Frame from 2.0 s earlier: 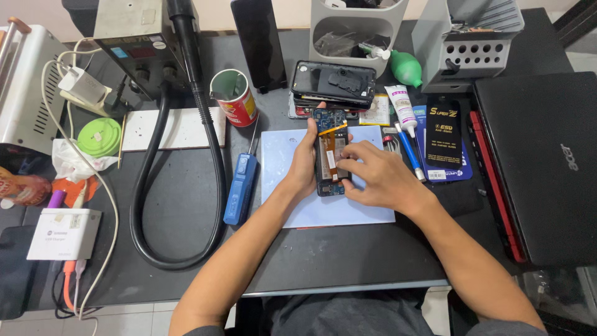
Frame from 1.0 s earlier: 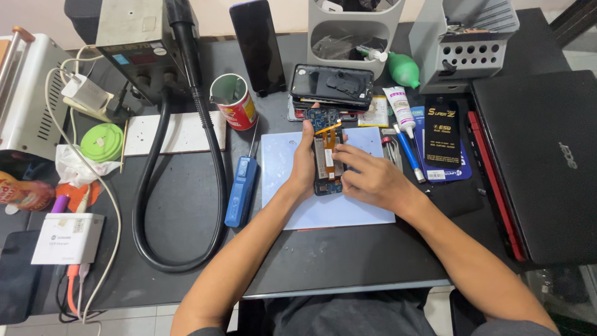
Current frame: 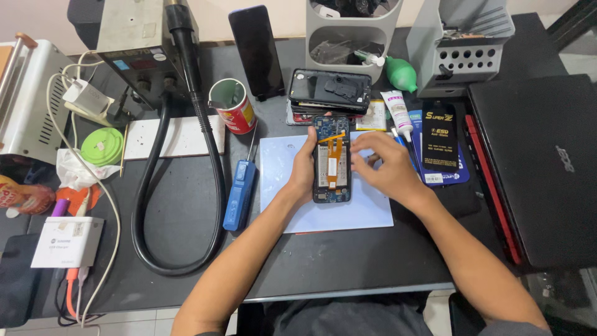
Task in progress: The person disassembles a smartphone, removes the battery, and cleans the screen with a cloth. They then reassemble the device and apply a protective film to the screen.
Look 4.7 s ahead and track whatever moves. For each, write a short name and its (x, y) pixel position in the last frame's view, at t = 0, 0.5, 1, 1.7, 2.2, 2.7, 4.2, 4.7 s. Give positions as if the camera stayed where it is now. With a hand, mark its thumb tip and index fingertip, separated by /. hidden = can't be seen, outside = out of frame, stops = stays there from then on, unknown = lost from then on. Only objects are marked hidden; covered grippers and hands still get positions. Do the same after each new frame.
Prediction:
phone battery with orange tab: (332, 164) (340, 173) (340, 173) (341, 174) (342, 174) (346, 174) (398, 132) (395, 142)
left hand: (309, 127)/(346, 137) (325, 134)/(359, 157) (325, 133)/(358, 160) (327, 132)/(359, 159) (328, 133)/(360, 158) (325, 133)/(353, 146) (336, 145)/(347, 138) (337, 144)/(346, 139)
right hand: (354, 158)/(354, 149) (344, 155)/(347, 150) (350, 152)/(348, 158) (353, 153)/(350, 156) (352, 156)/(352, 157) (354, 160)/(353, 158) (401, 118)/(391, 111) (410, 106)/(389, 115)

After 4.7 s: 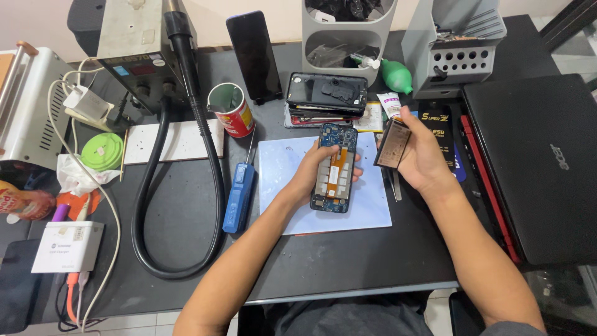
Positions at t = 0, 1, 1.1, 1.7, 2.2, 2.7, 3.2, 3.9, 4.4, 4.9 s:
phone battery with orange tab: (393, 144) (375, 162) (372, 163) (365, 167) (365, 167) (363, 154) (397, 109) (360, 135) (350, 145) (364, 126)
left hand: (336, 146)/(344, 141) (340, 154)/(323, 117) (344, 149)/(342, 124) (348, 153)/(350, 154) (345, 152)/(345, 154) (338, 144)/(339, 147) (344, 160)/(348, 146) (342, 150)/(346, 145) (339, 146)/(347, 144) (340, 144)/(348, 147)
right hand: (406, 108)/(386, 116) (368, 135)/(369, 142) (362, 137)/(365, 142) (355, 146)/(362, 147) (366, 141)/(366, 139) (369, 161)/(367, 155) (400, 120)/(403, 112) (369, 149)/(366, 138) (362, 157)/(356, 150) (376, 136)/(370, 133)

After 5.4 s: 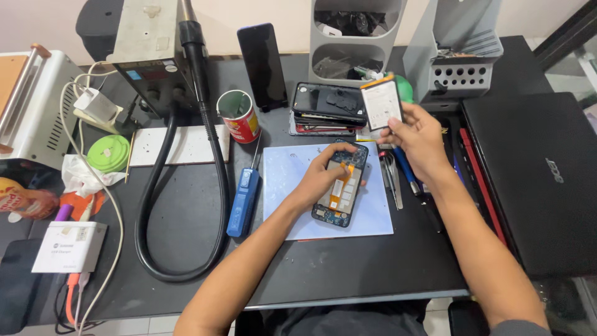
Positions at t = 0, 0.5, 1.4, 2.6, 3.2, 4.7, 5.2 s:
opened smartphone: (340, 184) (341, 184) (341, 185) (336, 177) (335, 178) (338, 178) (352, 175)
phone battery with orange tab: (382, 104) (330, 88) (323, 96) stops
left hand: (345, 173)/(356, 150) (345, 174)/(356, 152) (344, 175)/(356, 152) (332, 166)/(332, 131) (331, 170)/(331, 132) (342, 156)/(335, 127) (354, 169)/(340, 139)
right hand: (391, 120)/(388, 105) (336, 74)/(333, 62) (325, 82)/(332, 73) (357, 160)/(360, 139) (354, 168)/(354, 139) (352, 162)/(357, 136) (365, 150)/(369, 132)

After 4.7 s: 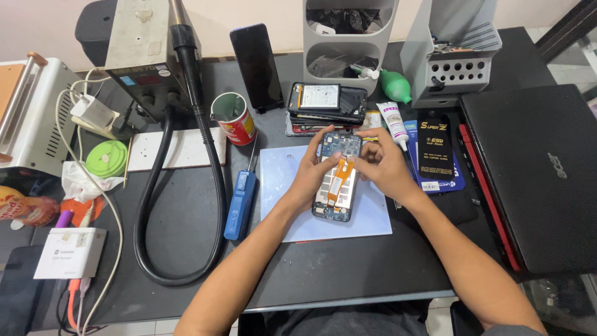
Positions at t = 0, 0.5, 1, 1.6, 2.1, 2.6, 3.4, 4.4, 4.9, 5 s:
opened smartphone: (337, 177) (352, 174) (332, 179) (330, 185) (325, 182) (328, 185) stops
black screen protector sheet with gold lettering: (435, 146) (435, 146) (435, 146) (435, 146) (433, 142) (433, 139) (431, 139) (407, 118) stops
left hand: (341, 155)/(333, 126) (354, 167)/(338, 137) (338, 157)/(353, 169) (310, 141)/(359, 156) (306, 138)/(345, 150) (308, 140)/(348, 153) (310, 138)/(350, 148) (305, 139)/(348, 147) (308, 142)/(350, 158) (309, 141)/(351, 159)
right hand: (351, 161)/(356, 134) (364, 149)/(368, 130) (357, 151)/(354, 139) (356, 153)/(357, 146) (404, 117)/(405, 114) (406, 163)/(439, 135) (428, 161)/(437, 139) (377, 137)/(370, 139) (361, 148)/(364, 151) (362, 148)/(362, 149)

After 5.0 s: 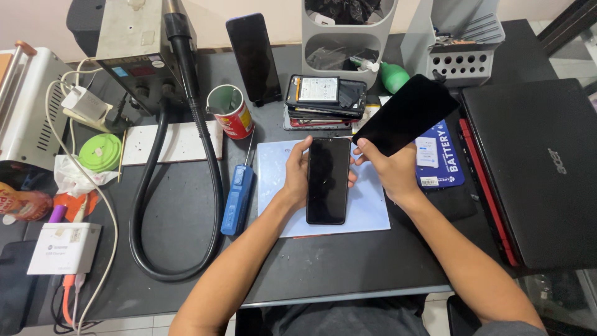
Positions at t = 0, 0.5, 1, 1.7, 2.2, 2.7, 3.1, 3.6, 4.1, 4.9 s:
black screen protector sheet with gold lettering: (406, 117) (399, 113) (393, 110) (389, 110) (392, 111) (394, 109) (395, 109) (387, 111) (396, 109) (429, 107)
left hand: (307, 135)/(349, 153) (312, 136)/(353, 154) (316, 138)/(354, 156) (314, 138)/(353, 157) (310, 137)/(352, 153) (310, 137)/(353, 151) (311, 136)/(353, 152) (314, 139)/(352, 155) (311, 134)/(354, 153) (304, 129)/(346, 140)
right hand: (361, 142)/(361, 143) (360, 142)/(361, 145) (359, 144)/(359, 147) (358, 144)/(358, 144) (356, 143)/(356, 143) (356, 143)/(356, 145) (356, 142)/(356, 145) (354, 144)/(357, 141) (356, 140)/(357, 144) (417, 144)/(434, 130)

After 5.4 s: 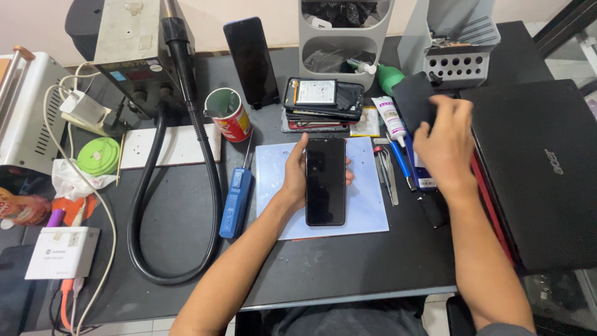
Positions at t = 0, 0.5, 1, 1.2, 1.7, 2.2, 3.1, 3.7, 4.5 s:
metal tweezers: (392, 181) (391, 182) (402, 167) (403, 185) (403, 185) (403, 185) (403, 185) (403, 185) hidden
small red-capped screwdriver: (382, 170) (382, 170) (382, 170) (382, 170) (390, 163) (393, 154) (394, 166) hidden hidden
right hand: (424, 126)/(436, 100) (384, 156)/(390, 148) (397, 132)/(401, 131) (386, 146)/(389, 137) (385, 143)/(384, 140) (383, 156)/(388, 152) (388, 190)/(383, 163) (379, 160)/(388, 153) (379, 157)/(389, 152)

